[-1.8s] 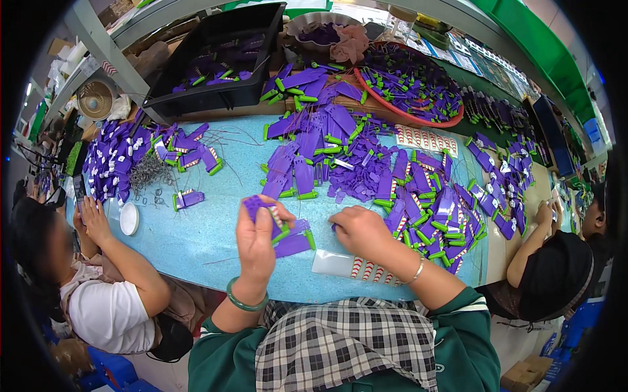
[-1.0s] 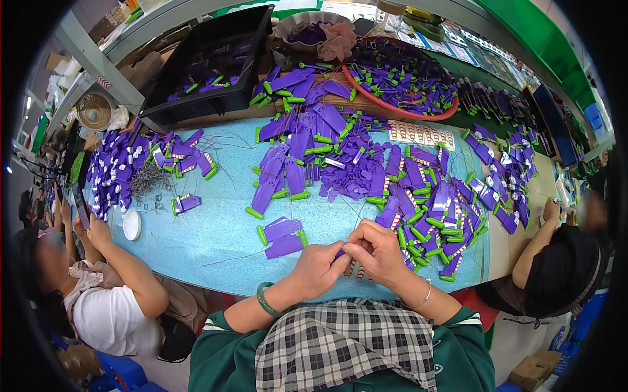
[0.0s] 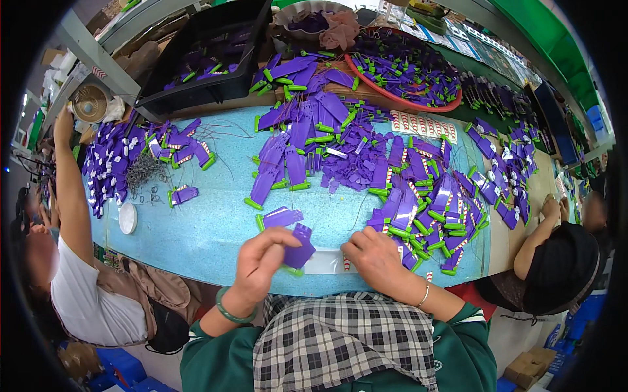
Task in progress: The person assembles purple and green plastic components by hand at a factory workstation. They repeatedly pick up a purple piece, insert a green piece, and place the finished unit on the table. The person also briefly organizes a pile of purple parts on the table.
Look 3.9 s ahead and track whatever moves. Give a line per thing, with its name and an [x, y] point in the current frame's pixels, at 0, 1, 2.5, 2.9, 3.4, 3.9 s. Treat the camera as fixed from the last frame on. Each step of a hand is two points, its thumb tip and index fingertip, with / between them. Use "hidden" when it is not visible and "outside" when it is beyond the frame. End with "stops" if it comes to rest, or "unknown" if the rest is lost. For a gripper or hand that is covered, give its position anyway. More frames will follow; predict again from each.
purple wing with green tip: [297, 250] [326, 225] [335, 236] [347, 253] [345, 244] [352, 255]
red and white striped sticker: [347, 263] [347, 226] [344, 244] [337, 257] [351, 250] [357, 246]
left hand: [293, 248]/[297, 232] [333, 235]/[337, 223] [334, 237]/[349, 241] [349, 246]/[360, 263] [333, 251]/[336, 256] [337, 258]/[339, 258]
right hand: [351, 258]/[351, 253] [345, 238]/[348, 231] [338, 246]/[348, 226] [347, 237]/[334, 234] [346, 230]/[353, 238] [351, 255]/[355, 275]

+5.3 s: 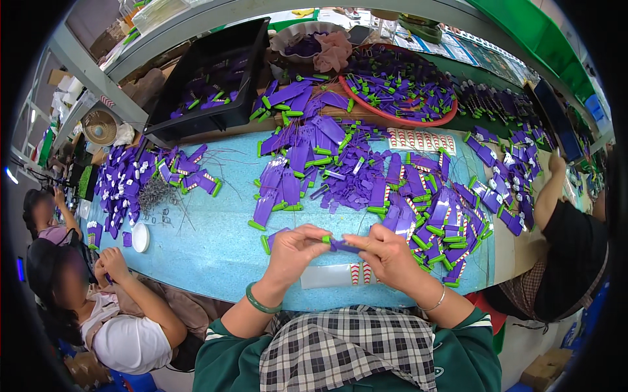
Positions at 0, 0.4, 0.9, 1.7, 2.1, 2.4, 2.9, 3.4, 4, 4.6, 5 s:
purple wing with green tip: [342, 245] [327, 255] [253, 229] [334, 248] [342, 256] [342, 253] [340, 261] [290, 231] [419, 202] stops
purple wing with green tip: [275, 240] [275, 240] [275, 240] [275, 240] [275, 240] [275, 240] [275, 240] [283, 239] [290, 238] [307, 250] [330, 261]
red and white striped sticker: hidden [334, 252] [268, 224] hidden hidden hidden hidden [302, 231] hidden hidden hidden
left hand: [329, 250]/[333, 236] [337, 262]/[336, 249] [270, 229]/[267, 220] [341, 253]/[342, 250] [351, 263]/[345, 257] [350, 260]/[344, 254] [349, 262]/[347, 264] [294, 222]/[308, 219] [292, 247]/[289, 231] [315, 255]/[321, 249] [342, 269]/[343, 266]
right hand: [361, 256]/[345, 239] [349, 273]/[336, 249] [348, 213]/[347, 210] [348, 244]/[346, 236] [351, 253]/[358, 239] [352, 252]/[359, 240] [344, 255]/[350, 248] [395, 203]/[392, 186] [434, 206]/[440, 195] [356, 271]/[353, 264] [357, 260]/[358, 253]

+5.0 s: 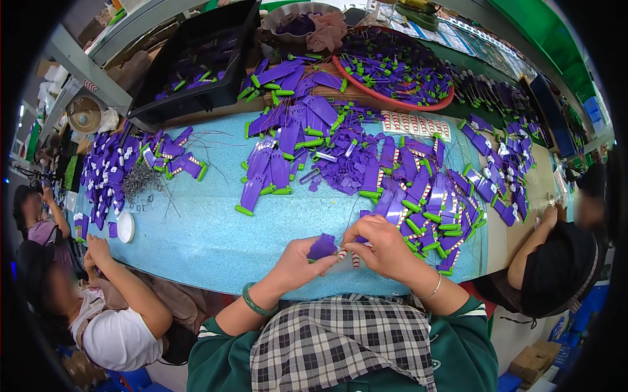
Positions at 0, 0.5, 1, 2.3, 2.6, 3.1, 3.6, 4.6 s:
purple wing with green tip: [323, 248] [318, 226] [321, 227] [338, 254] [320, 248] [341, 259] [341, 248] [338, 237]
red and white striped sticker: [342, 254] [342, 226] [336, 232] [327, 262] [331, 259] [341, 251] [350, 242] hidden
left hand: [334, 256]/[335, 253] [323, 233]/[328, 217] [325, 243]/[332, 217] [342, 247]/[347, 267] [327, 248]/[324, 243] [327, 262]/[330, 267] [333, 251]/[332, 245] [323, 244]/[321, 232]
right hand: [350, 247]/[351, 240] [339, 239]/[343, 235] [334, 241]/[342, 236] [332, 251]/[325, 242] [348, 229]/[333, 220] [333, 236]/[345, 249] [357, 240]/[358, 240] [361, 245]/[343, 229]

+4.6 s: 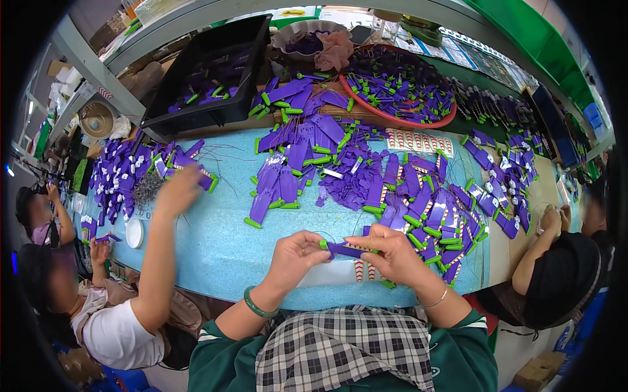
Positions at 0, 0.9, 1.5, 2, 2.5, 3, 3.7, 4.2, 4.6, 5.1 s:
purple wing with green tip: [342, 250] [264, 234] [289, 236] [319, 241] [336, 252] [422, 216] [433, 218] stops
purple wing with green tip: [259, 209] [259, 209] [259, 209] [259, 209] [259, 209] [290, 227] [334, 251] [327, 251] [326, 238] [331, 240]
red and white striped sticker: hidden [278, 229] [303, 238] hidden hidden hidden hidden hidden hidden hidden
red and white striped sticker: [359, 270] [359, 270] [359, 270] [359, 270] [359, 270] [359, 270] [356, 272] [348, 252] [348, 240] [345, 243]
small purple plastic cap: hidden hidden [322, 229] [335, 239] [342, 247] hidden hidden hidden hidden hidden
left hand: [328, 256]/[327, 244] [267, 230]/[272, 225] [296, 227]/[300, 225] [329, 242]/[331, 238] [345, 257]/[341, 258] [281, 220]/[271, 205] [337, 259]/[342, 249] [343, 259]/[343, 256] [329, 244]/[334, 228] [333, 255]/[340, 229]
right hand: [365, 258]/[348, 241] [330, 206]/[330, 203] [329, 233]/[327, 228] [340, 239]/[340, 233] [340, 250]/[346, 245] [426, 200]/[430, 192] [358, 266]/[356, 263] [356, 250]/[359, 239] [344, 251]/[349, 247] [342, 253]/[350, 249]

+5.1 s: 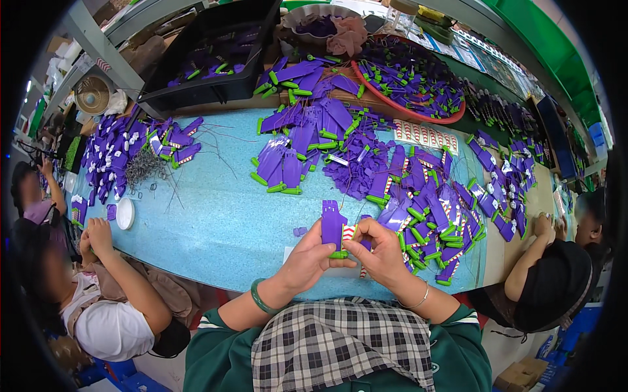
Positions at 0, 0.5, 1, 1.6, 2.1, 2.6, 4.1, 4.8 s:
purple wing with green tip: [333, 229] [335, 233] [338, 247] [333, 249] [348, 262] [359, 244] [340, 233] [324, 242]
red and white striped sticker: [348, 233] [350, 238] [345, 253] [346, 246] [361, 262] hidden hidden [332, 239]
left hand: [335, 245]/[342, 219] [345, 252]/[350, 231] [340, 240]/[353, 253] [337, 252]/[332, 246] [334, 263]/[338, 267] [348, 241]/[349, 236] [325, 235]/[326, 226] [337, 250]/[339, 240]
right hand: [343, 244]/[352, 240] [347, 245]/[357, 243] [336, 253]/[343, 229] [356, 236]/[345, 228] [340, 240]/[349, 258] [365, 240]/[366, 233] [360, 246]/[354, 228] [339, 264]/[334, 236]

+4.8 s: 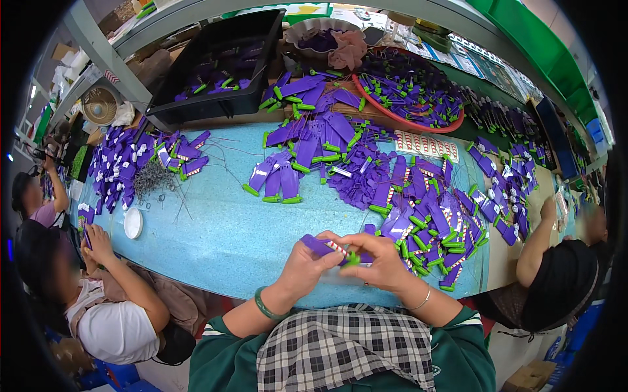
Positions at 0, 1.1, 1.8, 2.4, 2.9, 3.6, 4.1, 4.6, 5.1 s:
purple wing with green tip: [330, 250] [263, 224] [326, 240] [342, 246] [347, 258] [352, 258] [354, 268] [362, 264] [366, 277]
red and white striped sticker: [337, 247] [273, 225] hidden hidden hidden hidden [361, 274] [354, 269] [346, 263]
small purple plastic cap: hidden [321, 237] [342, 238] [355, 244] hidden hidden hidden hidden hidden
left hand: [342, 258]/[343, 248] [265, 217]/[272, 210] [338, 240]/[337, 234] [347, 249]/[348, 248] [356, 261]/[352, 261] [359, 261]/[358, 263] [362, 261]/[371, 265] [364, 275]/[378, 260] [368, 283]/[379, 276]
right hand: [344, 272]/[339, 244] [327, 237]/[320, 230] [347, 239]/[343, 234] [360, 240]/[363, 241] [352, 251]/[360, 249] [354, 251]/[362, 249] [370, 226]/[363, 248] [363, 258]/[367, 238] [415, 260]/[413, 254]

